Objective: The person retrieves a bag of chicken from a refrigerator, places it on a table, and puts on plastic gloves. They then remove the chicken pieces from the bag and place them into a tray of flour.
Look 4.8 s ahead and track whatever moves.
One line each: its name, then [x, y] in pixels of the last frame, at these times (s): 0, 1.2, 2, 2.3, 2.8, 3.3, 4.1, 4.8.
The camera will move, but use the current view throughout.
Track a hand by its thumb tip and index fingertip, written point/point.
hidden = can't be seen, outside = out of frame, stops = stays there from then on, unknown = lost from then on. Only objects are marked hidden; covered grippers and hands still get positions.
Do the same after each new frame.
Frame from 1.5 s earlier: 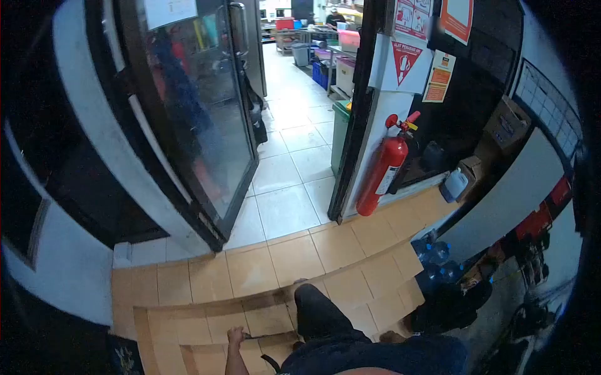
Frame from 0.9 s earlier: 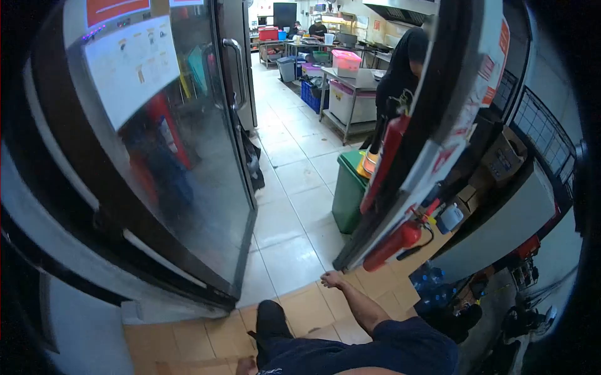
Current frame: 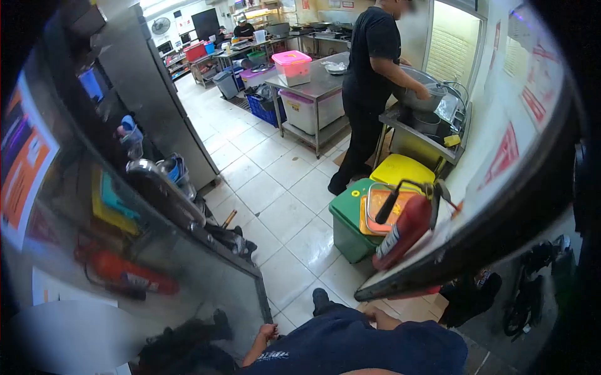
left hand: [276, 323]/[276, 328] [234, 159]/[233, 161] [209, 130]/[210, 132] [203, 106]/[202, 108] [195, 104]/[195, 105] [187, 92]/[186, 92] [181, 86]/[181, 87] [181, 75]/[181, 76]
right hand: [363, 315]/[363, 317] [297, 153]/[298, 153] [248, 107]/[249, 107] [240, 99]/[239, 100] [216, 76]/[217, 77] [214, 87]/[215, 88] [199, 73]/[199, 74] [195, 81]/[195, 82]

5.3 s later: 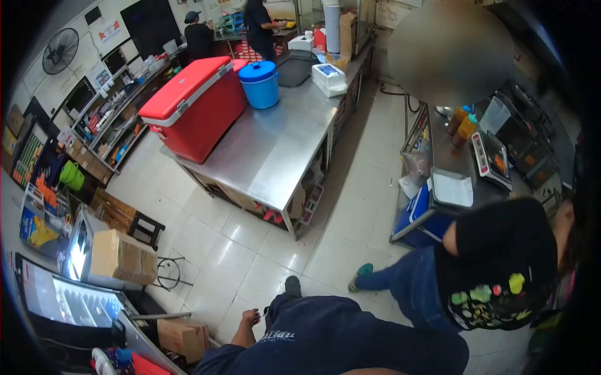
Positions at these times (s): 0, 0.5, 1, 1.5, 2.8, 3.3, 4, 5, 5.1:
left hand: [255, 309]/[258, 309] [313, 203]/[309, 209] [357, 140]/[357, 139] [374, 88]/[373, 86] [384, 50]/[384, 52] [374, 45]/[375, 47] [376, 37]/[376, 39] stops
right hand: [342, 272]/[342, 274] [380, 250]/[379, 252] [380, 157]/[380, 160] [376, 89]/[374, 92] [386, 51]/[386, 51] [376, 43]/[376, 44] [377, 37]/[377, 39] stops

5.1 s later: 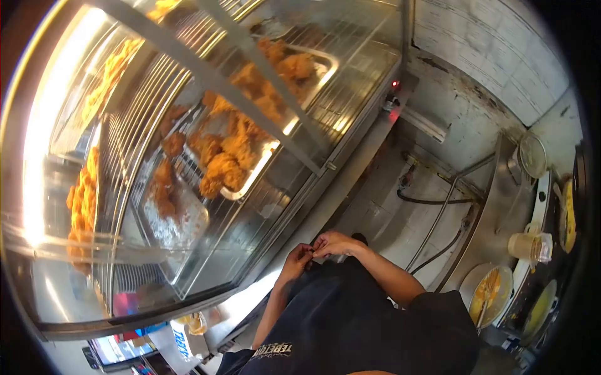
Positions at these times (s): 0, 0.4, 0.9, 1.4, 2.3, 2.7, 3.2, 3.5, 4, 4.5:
left hand: [312, 252]/[313, 250] [320, 251]/[320, 247] [323, 264]/[322, 266] [313, 262]/[314, 265] [235, 355]/[239, 356] [224, 371]/[228, 370] outside outside outside outside
right hand: [315, 255]/[315, 249] [320, 249]/[321, 247] [328, 267]/[329, 267] [317, 267]/[320, 265] [233, 358]/[236, 354] [224, 372]/[224, 370] outside/[193, 374] outside outside outside

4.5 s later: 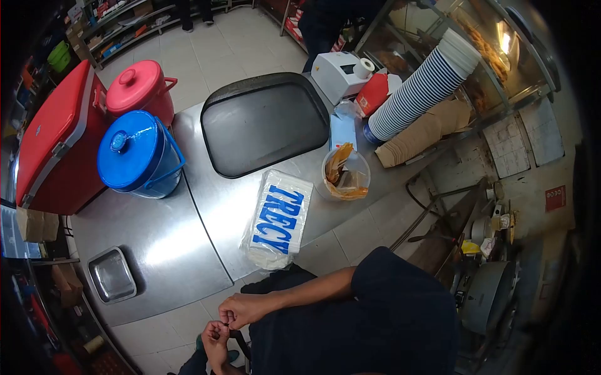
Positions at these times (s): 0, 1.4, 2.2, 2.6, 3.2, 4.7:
left hand: [227, 327]/[224, 327] [221, 289]/[218, 292] [214, 306]/[214, 310] [201, 348]/[201, 346] outside outside
right hand: [233, 328]/[230, 321] [228, 291]/[227, 284] [217, 309]/[217, 303] [205, 346]/[202, 342] outside outside

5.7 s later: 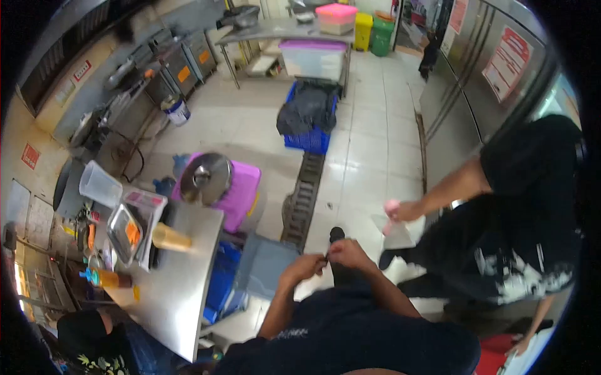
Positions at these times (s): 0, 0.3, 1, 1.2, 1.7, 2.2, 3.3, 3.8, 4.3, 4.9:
black plastic bag: [239, 14] [239, 14] [239, 14] [239, 14] [239, 14] [239, 14] [222, 11] [212, 21] [205, 34] [195, 36]
metal tray of flour: [244, 22] [244, 22] [244, 22] [244, 22] [244, 22] [244, 22] [243, 21] [254, 36] [241, 28] [243, 28]
left hand: [325, 264]/[323, 265] [315, 175]/[314, 180] [240, 82]/[240, 86] [232, 66]/[232, 70] [216, 46]/[216, 48] [212, 35]/[212, 34] [214, 9]/[214, 8] [204, 18]/[205, 17] [199, 28]/[200, 29] [189, 31]/[188, 32]
right hand: [332, 258]/[332, 255] [320, 168]/[321, 168] [243, 79]/[243, 80] [235, 64]/[236, 64] [218, 43]/[219, 43] [224, 26]/[225, 28] [249, 13]/[250, 13] [251, 29]/[255, 30] [233, 27]/[231, 29] [198, 35]/[197, 39]

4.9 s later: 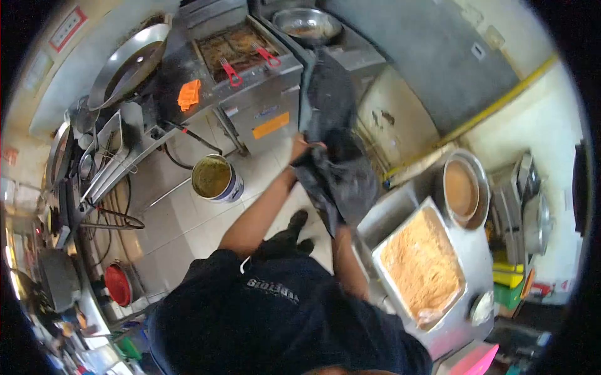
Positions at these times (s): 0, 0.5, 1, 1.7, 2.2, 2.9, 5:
black plastic bag: [334, 155] [332, 168] [389, 110] [363, 43] [390, 23] [363, 34] hidden
left hand: [324, 149]/[321, 137] [326, 184]/[334, 175] [341, 112]/[343, 128] [361, 43]/[363, 50] [366, 30]/[360, 31] [331, 42]/[329, 46] unknown
right hand: [340, 184]/[325, 184] [343, 171]/[334, 172] [381, 120]/[377, 127] [384, 53]/[395, 52] [384, 30]/[390, 28] [365, 41]/[367, 41] unknown

